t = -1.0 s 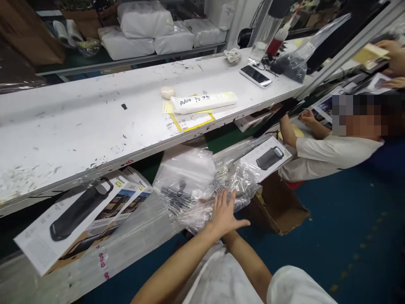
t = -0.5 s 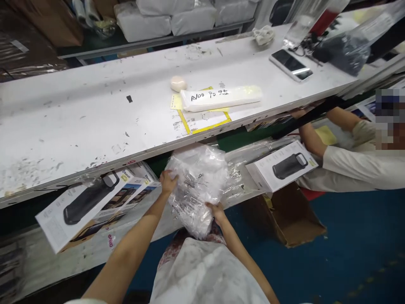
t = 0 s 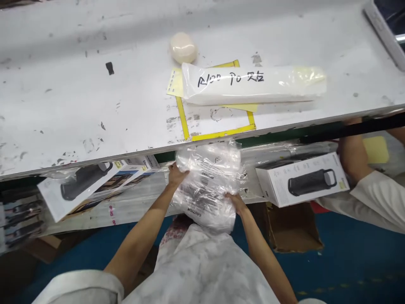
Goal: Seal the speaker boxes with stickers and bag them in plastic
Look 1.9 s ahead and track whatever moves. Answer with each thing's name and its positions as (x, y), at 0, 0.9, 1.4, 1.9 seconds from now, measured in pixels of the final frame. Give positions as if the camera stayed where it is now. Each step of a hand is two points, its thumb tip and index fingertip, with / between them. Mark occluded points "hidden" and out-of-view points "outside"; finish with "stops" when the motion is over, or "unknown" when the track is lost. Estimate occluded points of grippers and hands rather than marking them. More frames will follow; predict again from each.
stack of clear plastic bags: (208, 186) (235, 245) outside outside
left hand: (190, 172)/(175, 165) (191, 221)/(194, 207) outside/(62, 269) unknown
right hand: (224, 194)/(224, 192) (250, 284)/(258, 272) unknown

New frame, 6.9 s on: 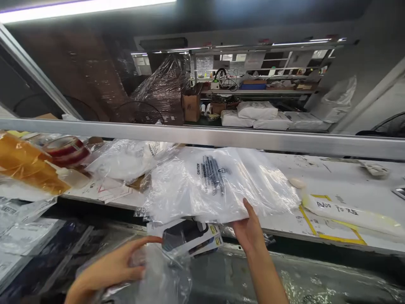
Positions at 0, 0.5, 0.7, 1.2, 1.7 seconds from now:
stack of clear plastic bags: (218, 184) (210, 182) (209, 178) (211, 177) (217, 178)
loose clear plastic bag: (158, 277) (211, 298) (208, 301) outside (162, 269)
left hand: (144, 271)/(156, 239) (203, 212)/(231, 210) unknown
right hand: (241, 198)/(238, 197) (229, 191)/(234, 188) (233, 186)/(230, 187) (233, 188)/(238, 188) (236, 192)/(240, 189)

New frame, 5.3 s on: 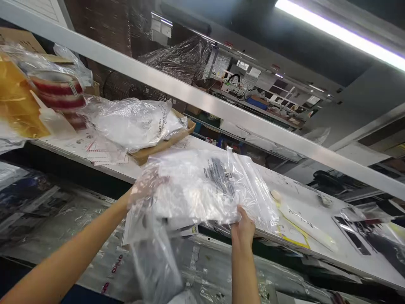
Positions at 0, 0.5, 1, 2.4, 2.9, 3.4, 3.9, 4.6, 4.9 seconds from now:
stack of clear plastic bags: hidden (212, 177) (221, 177) stops
loose clear plastic bag: hidden hidden (226, 217) (138, 296) (159, 293) (180, 290) (233, 237) (192, 171) (198, 160)
loose clear plastic bag: hidden hidden hidden (219, 229) (207, 216) hidden hidden hidden hidden

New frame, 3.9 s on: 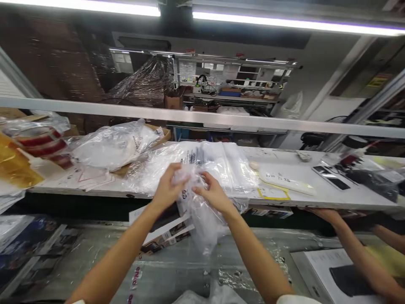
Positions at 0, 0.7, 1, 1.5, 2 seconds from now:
loose clear plastic bag: (202, 207) (172, 171) (175, 161) (166, 168) hidden
left hand: (186, 178)/(181, 168) (151, 166)/(150, 158) (155, 181)/(155, 174) (133, 185)/(131, 170) (163, 203)/(166, 181)
right hand: (195, 189)/(196, 173) (181, 163)/(177, 156) (181, 142)/(180, 136) (180, 145)/(182, 142) unknown

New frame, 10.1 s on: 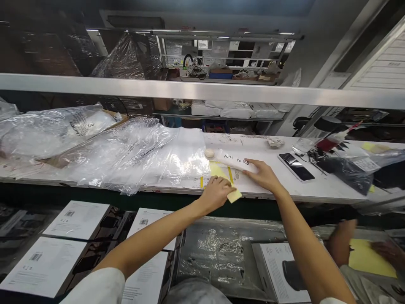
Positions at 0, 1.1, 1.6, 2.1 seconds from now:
yellow sticker sheet: (225, 181) (31, 268) outside outside
left hand: (229, 194)/(234, 188) (17, 247)/(58, 223) outside outside
right hand: (243, 170)/(244, 159) (31, 250)/(47, 245) outside outside

